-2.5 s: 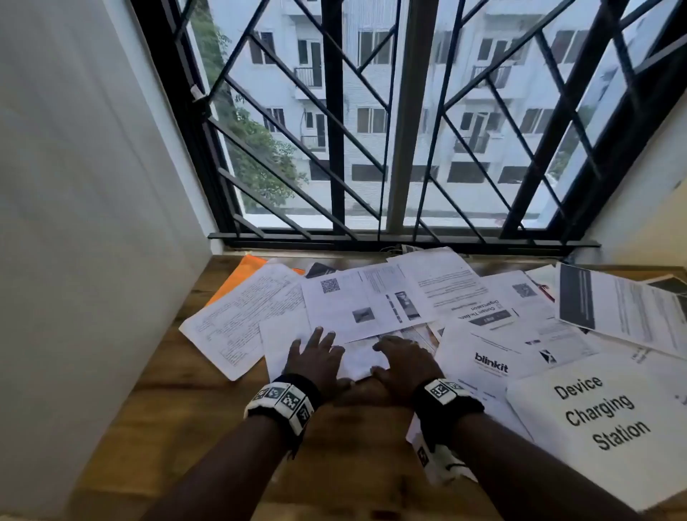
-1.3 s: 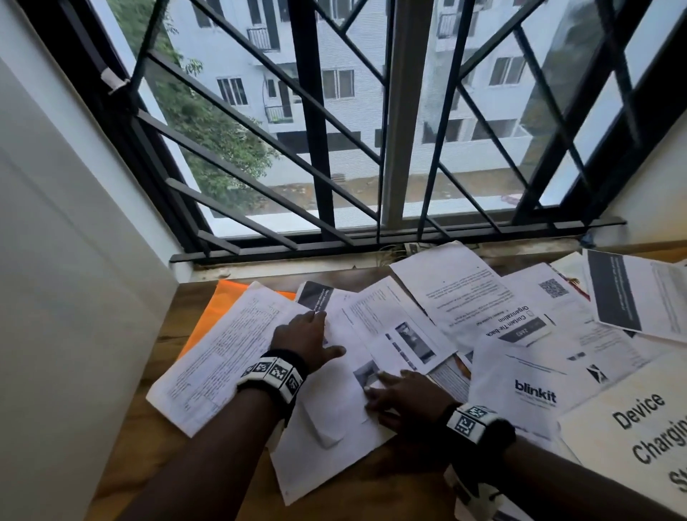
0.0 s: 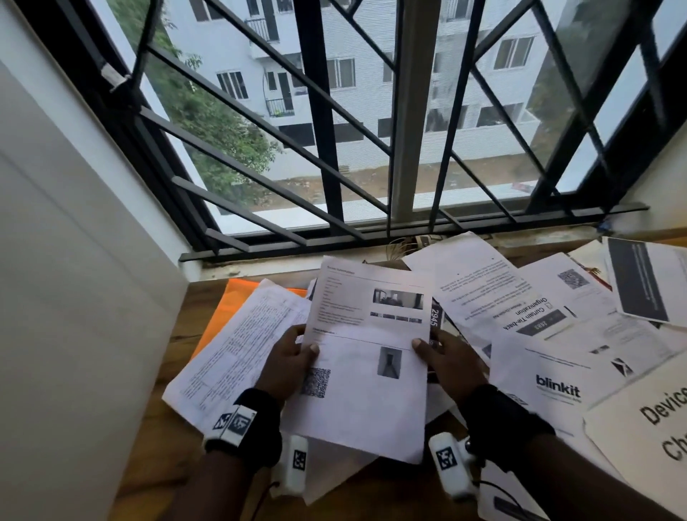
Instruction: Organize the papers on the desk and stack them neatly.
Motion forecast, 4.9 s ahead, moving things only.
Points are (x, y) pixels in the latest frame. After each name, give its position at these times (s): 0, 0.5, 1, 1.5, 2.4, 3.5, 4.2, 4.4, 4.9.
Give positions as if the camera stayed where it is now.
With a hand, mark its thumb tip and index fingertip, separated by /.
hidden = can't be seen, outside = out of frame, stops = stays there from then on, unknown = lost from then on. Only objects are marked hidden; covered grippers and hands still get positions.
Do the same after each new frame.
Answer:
white sheet with QR code and photos: (365, 358) (360, 377) (373, 392) (364, 393) (358, 373) hidden hidden hidden hidden
creased handwritten sheet: (236, 352) (236, 352) (266, 360) (253, 361) (245, 327) (346, 371) (489, 412) (508, 421) (499, 410)
white sheet with yellow table: (333, 467) (333, 467) (333, 467) (333, 467) (333, 467) hidden (350, 406) (369, 405) (375, 399)
left hand: (319, 347)/(317, 333) (279, 362)/(276, 369) (258, 342)/(218, 327) (222, 341)/(196, 319) (188, 309)/(196, 312) (299, 356)/(294, 348) (349, 365)/(331, 339) (366, 376)/(327, 327) (357, 357)/(333, 330)
right hand: (414, 341)/(415, 332) (410, 362)/(407, 355) (420, 382)/(417, 378) (409, 380)/(406, 375) (398, 354)/(398, 356) (382, 352)/(379, 344) (543, 418)/(542, 410) (560, 429)/(558, 418) (552, 410)/(549, 408)

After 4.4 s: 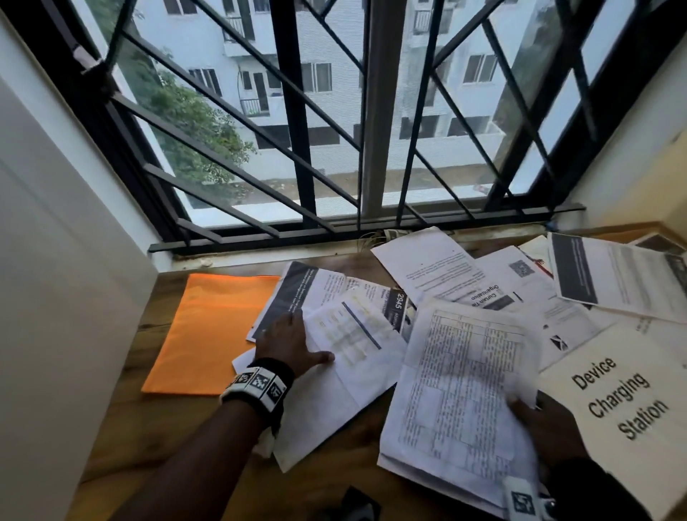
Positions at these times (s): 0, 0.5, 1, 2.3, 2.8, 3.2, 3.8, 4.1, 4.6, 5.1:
creased handwritten sheet: (464, 395) (458, 384) (455, 366) hidden hidden hidden hidden hidden hidden hidden
white sheet with yellow table: (335, 374) (329, 374) (325, 334) (451, 377) (572, 440) (683, 494) outside outside (659, 410) (596, 391)
Device Charging Station sign: (619, 401) (619, 401) (619, 401) (619, 401) (619, 401) (591, 388) (596, 391) (592, 348) (526, 298) (504, 345)
left hand: (334, 357)/(299, 313) (326, 340)/(304, 316) (296, 296)/(297, 286) (439, 347)/(434, 323) (542, 361)/(544, 364) (616, 381)/(578, 348) (608, 362)/(598, 348) (588, 316)/(579, 310) (505, 273)/(505, 265) (481, 305)/(474, 294)
right hand: (506, 397)/(504, 388) (499, 380)/(497, 379) (498, 362)/(498, 354) (513, 370)/(512, 361) (667, 475)/(663, 469) outside outside outside outside (617, 378)/(613, 364)

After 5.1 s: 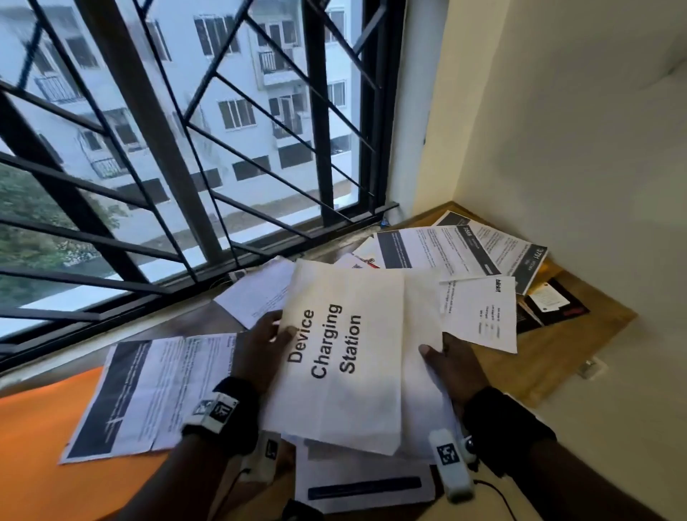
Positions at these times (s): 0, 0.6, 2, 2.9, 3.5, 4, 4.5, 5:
Device Charging Station sign: (338, 352) (360, 380) (409, 347) hidden hidden hidden hidden hidden
blinkit sheet with dark footer: (363, 473) (363, 473) (323, 344) (331, 394) (356, 411) (355, 395) (348, 377) (395, 378)
2945 sheet with dark bands: (150, 392) (150, 392) (150, 392) (150, 392) (190, 396) (179, 388) (253, 356) (324, 384)
left hand: (297, 326)/(291, 317) (324, 353)/(318, 338) (281, 326)/(270, 319) (271, 372)/(269, 353) (218, 371)/(214, 329) (181, 331)/(178, 328) (214, 295)/(211, 299) (272, 340)/(267, 345)
right hand: (422, 347)/(420, 335) (408, 367)/(408, 358) (433, 335)/(431, 325) (364, 368)/(361, 348) (387, 391)/(394, 376) (378, 366)/(391, 350) (377, 354)/(378, 344) (374, 345)/(379, 328)

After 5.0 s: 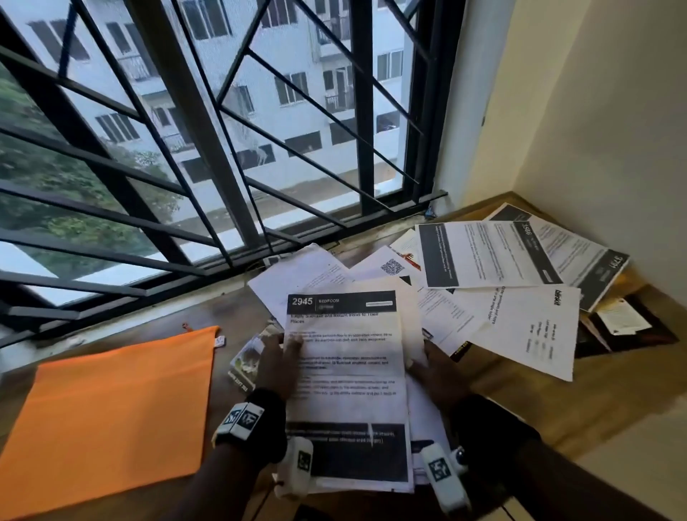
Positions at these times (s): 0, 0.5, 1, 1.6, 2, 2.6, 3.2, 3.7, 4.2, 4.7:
2945 sheet with dark bands: (347, 385) (356, 385) (340, 319) (341, 308) (408, 331) (460, 349) (452, 349) (458, 356) (465, 353) (471, 343)
Curtain Tie-back Organization sheet: (301, 276) (301, 276) (301, 276) (301, 276) (301, 276) (316, 282) (305, 281) (406, 323) (403, 333) (399, 314)
left hand: (296, 335)/(292, 339) (311, 354)/(312, 345) (299, 332)/(288, 311) (306, 331)/(301, 319) (365, 329)/(365, 322) (328, 361)/(315, 327) (321, 325)/(318, 319) (426, 306)/(419, 299) (381, 328)/(348, 286) (355, 298)/(358, 295)
right hand: (400, 355)/(409, 335) (391, 351)/(393, 336) (380, 307)/(386, 282) (387, 312)/(384, 302) (450, 324)/(449, 325) (498, 353)/(511, 340) (493, 350)/(498, 335) (481, 346)/(480, 335) (481, 344)/(476, 338) (473, 333)/(470, 327)

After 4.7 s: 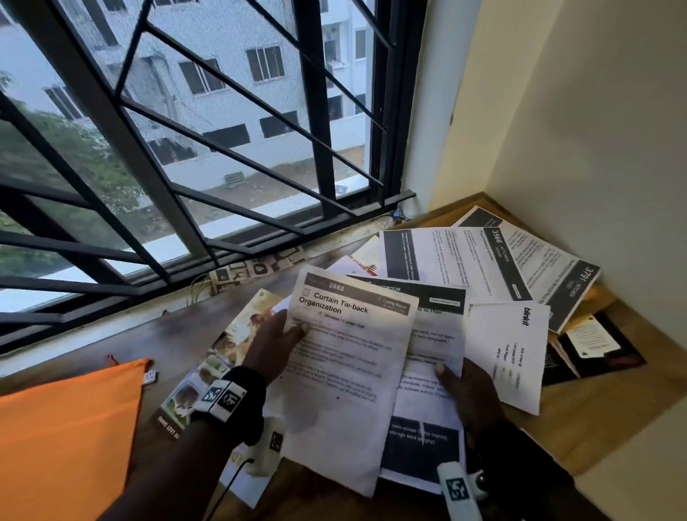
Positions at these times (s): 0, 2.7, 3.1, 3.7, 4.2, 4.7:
Curtain Tie-back Organization sheet: (341, 371) (350, 341) (343, 330) (316, 335) (336, 342) (355, 359)
3566 Kitchen sheet with dark bands: (453, 262) (458, 265) (449, 262) (439, 320) (450, 347) (456, 326)
left hand: (305, 326)/(308, 323) (292, 350)/(288, 346) (292, 348)/(287, 342) (272, 351)/(265, 344) (287, 355)/(281, 346) (304, 365)/(293, 358)
right hand: (436, 364)/(433, 355) (441, 311)/(436, 285) (450, 299)/(438, 272) (496, 355)/(491, 349) (476, 331)/(523, 311) (501, 309)/(510, 306)

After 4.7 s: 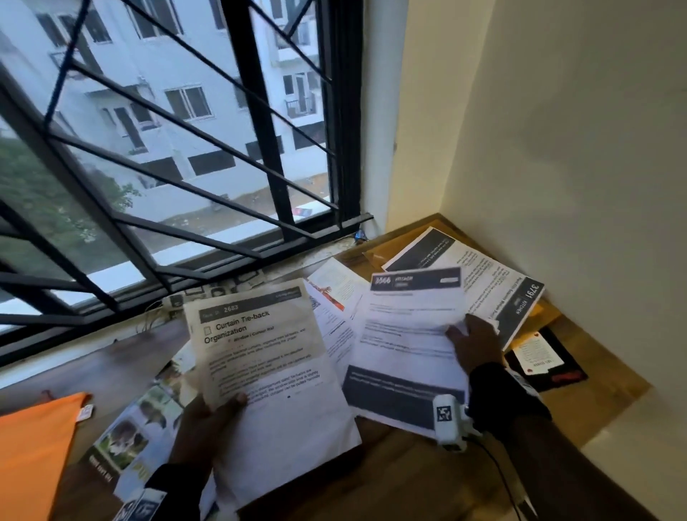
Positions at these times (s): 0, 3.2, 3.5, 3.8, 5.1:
3566 Kitchen sheet with dark bands: (410, 346) (215, 422) (229, 417) (233, 412) (262, 408)
white sheet with QR code and photos: (335, 333) (344, 424) (354, 419) (357, 414) (377, 403)
left hand: (247, 393)/(239, 386) (180, 420)/(180, 416) (196, 413)/(194, 410) (199, 411)/(200, 404) (226, 409)/(227, 402)
right hand: (448, 328)/(458, 324) (375, 305)/(360, 303) (387, 323)/(380, 308) (395, 399)/(448, 394) (437, 373)/(446, 369)

